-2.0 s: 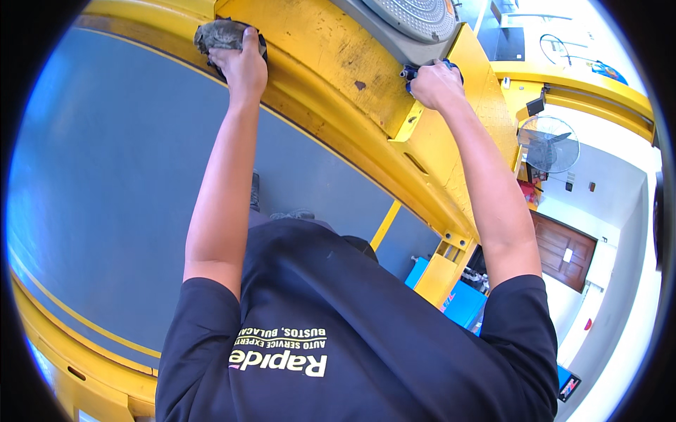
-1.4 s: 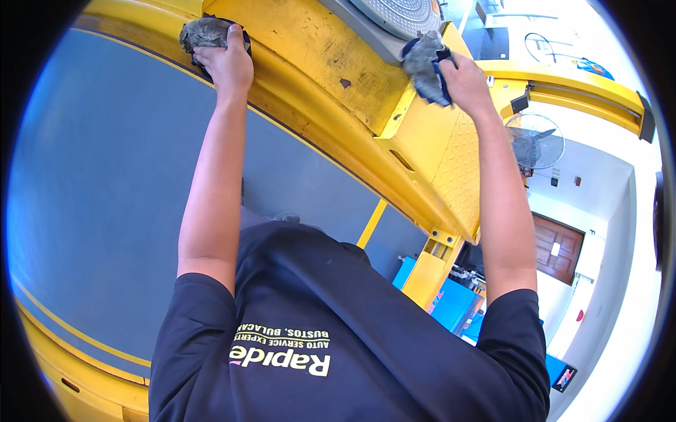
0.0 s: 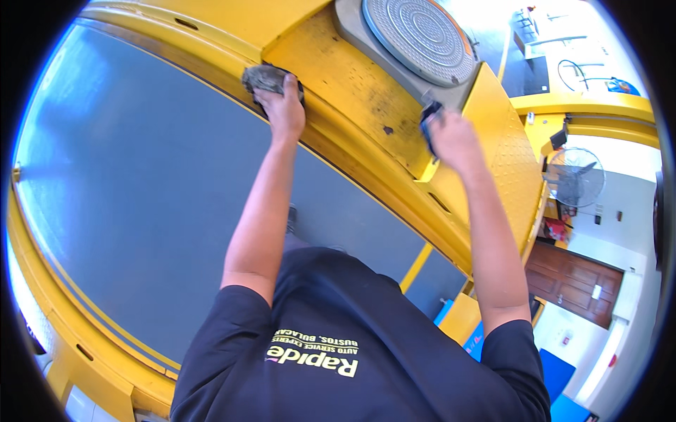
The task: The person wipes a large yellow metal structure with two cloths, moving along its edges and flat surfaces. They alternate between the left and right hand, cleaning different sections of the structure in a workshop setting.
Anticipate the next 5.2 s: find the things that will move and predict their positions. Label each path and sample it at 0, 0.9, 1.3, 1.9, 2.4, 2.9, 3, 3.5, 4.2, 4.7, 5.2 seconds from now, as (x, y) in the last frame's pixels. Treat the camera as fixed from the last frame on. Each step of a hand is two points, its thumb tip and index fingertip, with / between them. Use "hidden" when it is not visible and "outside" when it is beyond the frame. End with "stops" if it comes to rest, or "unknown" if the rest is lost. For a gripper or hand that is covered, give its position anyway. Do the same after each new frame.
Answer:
dark olive-green cloth with blue edging: (268, 82) (273, 90) (268, 84) (305, 129) (300, 100) (239, 74) (215, 60) (325, 127) (184, 39) (311, 108) (350, 182)
light gray cloth with navy edging: (431, 122) (339, 42) (293, 59) (314, 73) (422, 124) (379, 132) (380, 132) (382, 130) (380, 129) (379, 124) (462, 210)
left hand: (292, 74)/(254, 86) (295, 82)/(259, 93) (291, 84)/(265, 83) (306, 129)/(299, 108) (320, 120)/(287, 107) (241, 67)/(227, 73) (213, 51)/(205, 62) (341, 131)/(310, 120) (188, 33)/(180, 41) (327, 105)/(292, 102) (334, 178)/(341, 165)
right hand: (429, 117)/(438, 119) (308, 34)/(327, 18) (302, 65)/(286, 46) (299, 100)/(287, 85) (429, 127)/(422, 118) (370, 133)/(380, 114) (369, 132)/(380, 114) (377, 127)/(382, 112) (371, 128)/(378, 112) (375, 113)/(381, 104) (495, 204)/(483, 190)

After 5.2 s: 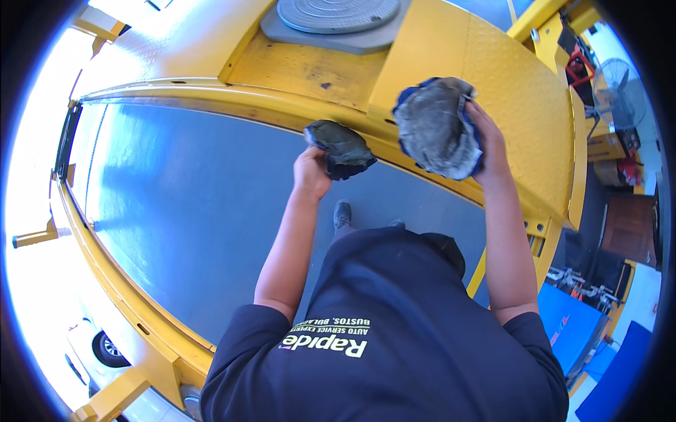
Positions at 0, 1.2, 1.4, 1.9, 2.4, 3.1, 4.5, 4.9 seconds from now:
dark olive-green cloth with blue edging: (340, 148) (412, 154) (403, 154) (287, 117) (493, 199) (355, 148) (260, 118) (339, 133)
light gray cloth with navy edging: (437, 127) (476, 201) (474, 201) (472, 210) (527, 249) (537, 262) (450, 199) (438, 199)
left hand: (321, 147)/(327, 136) (420, 142)/(394, 145) (401, 133)/(392, 140) (287, 124)/(277, 101) (486, 219)/(504, 211) (358, 158)/(357, 149) (268, 131)/(269, 117) (366, 171)/(361, 150)
right hand: (470, 104)/(452, 97) (500, 184)/(482, 175) (499, 185)/(479, 176) (499, 200)/(486, 190) (554, 248)/(543, 231) (561, 267)/(556, 248) (470, 207)/(468, 193) (462, 202)/(458, 187)

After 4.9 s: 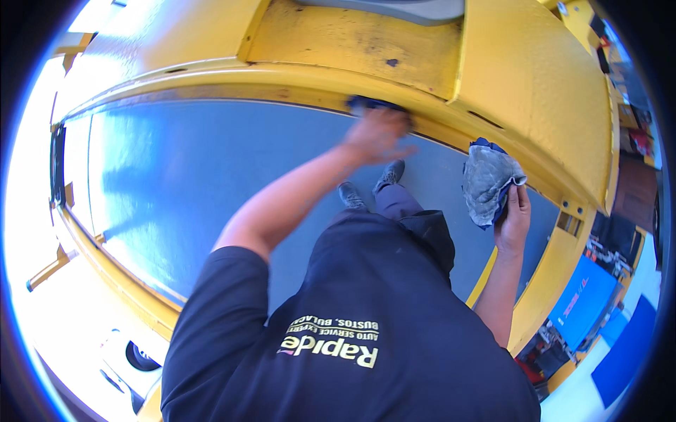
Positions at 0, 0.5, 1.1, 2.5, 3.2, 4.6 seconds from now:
dark olive-green cloth with blue edging: (378, 110) (393, 123) (203, 98) (203, 100) (158, 99) (139, 104)
light gray cloth with navy edging: (490, 183) (468, 155) (423, 159) (324, 111) (314, 158) (231, 142)
left hand: (413, 151)/(402, 127) (418, 140)/(415, 135) (205, 103)/(205, 98) (207, 105)/(207, 104) (168, 102)/(167, 100) (142, 103)/(144, 103)
right hand: (514, 187)/(508, 171) (493, 154)/(477, 138) (450, 157)/(437, 139) (347, 111)/(341, 98) (330, 164)/(332, 150) (236, 141)/(243, 130)

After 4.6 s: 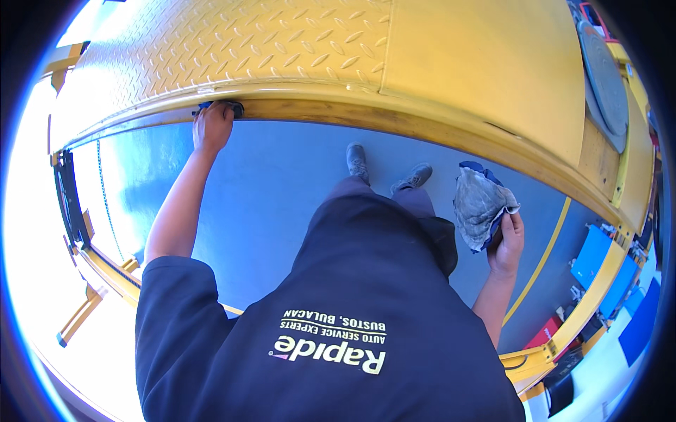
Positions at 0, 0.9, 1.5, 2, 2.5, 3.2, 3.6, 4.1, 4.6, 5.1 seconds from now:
dark olive-green cloth with blue edging: (221, 109) (267, 134) (320, 153) (361, 111) (393, 121) (297, 109) (301, 155) (297, 160) (266, 164) (272, 140)
light gray cloth with navy edging: (482, 206) (505, 194) (506, 195) (500, 203) (497, 209) (497, 204) (499, 193) (517, 190) (503, 147) (404, 115)
left hand: (228, 108)/(227, 107) (224, 136)/(247, 108) (290, 146)/(314, 130) (375, 136)/(374, 117) (426, 141)/(420, 131) (282, 101)/(296, 100) (254, 142)/(286, 120) (257, 150)/(289, 130) (229, 160)/(257, 140) (232, 128)/(265, 110)
right hand: (505, 214)/(497, 196) (528, 205)/(520, 185) (529, 204)/(520, 184) (522, 210)/(513, 192) (518, 215)/(509, 197) (518, 212)/(512, 193) (523, 197)/(514, 178) (548, 196)/(539, 176) (519, 156)/(516, 147) (396, 127)/(391, 120)

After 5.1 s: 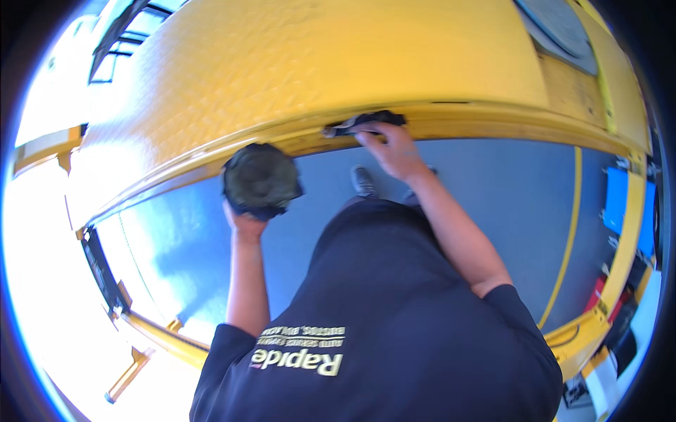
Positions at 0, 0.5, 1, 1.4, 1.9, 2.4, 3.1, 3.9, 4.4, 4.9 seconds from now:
dark olive-green cloth with blue edging: (261, 180) (267, 205) (260, 222) (279, 201) (291, 246) (272, 250) (301, 287) (297, 282) (298, 286) (299, 279)
light gray cloth with navy edging: (364, 123) (483, 126) (277, 135) (381, 129) (354, 117) (271, 110) (165, 124) (208, 96) (204, 110) (261, 96)
left hand: (226, 179)/(248, 157) (235, 204)/(256, 184) (230, 229)/(246, 207) (251, 204)/(267, 183) (262, 252)/(273, 228) (251, 258)/(257, 237) (294, 304)/(289, 289) (293, 298)/(284, 284) (294, 306)/(287, 291) (296, 298)/(287, 283)
right hand: (360, 137)/(356, 132) (496, 124)/(490, 121) (282, 150)/(280, 131) (406, 120)/(397, 107) (366, 137)/(349, 118) (287, 115)/(263, 115) (166, 131)/(158, 134) (225, 93)/(214, 102) (225, 111)/(222, 111) (284, 103)/(271, 109)

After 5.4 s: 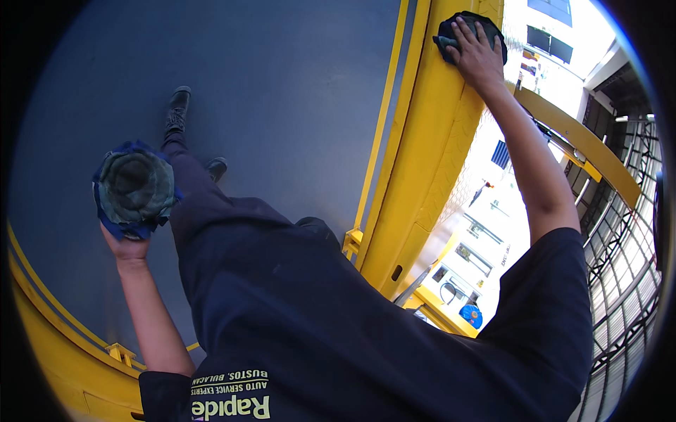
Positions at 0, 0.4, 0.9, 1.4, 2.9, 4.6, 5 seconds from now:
dark olive-green cloth with blue edging: (134, 190) (141, 177) (236, 216) (330, 253) (367, 278) (341, 292) (355, 273)
light gray cloth with navy edging: (470, 38) (407, 196) (373, 224) (378, 234) (350, 160) (441, 60) (456, 47)
left hand: (100, 200)/(116, 170) (101, 183)/(124, 159) (216, 143)/(279, 167) (351, 227)/(358, 222) (341, 163)/(342, 161) (448, 72)/(454, 40) (468, 67)/(466, 34)
right hand: (452, 45)/(455, 23) (391, 205)/(395, 192) (401, 225)/(381, 208) (390, 244)/(387, 225) (384, 305)/(372, 268) (361, 309)/(344, 288) (374, 293)/(356, 270)

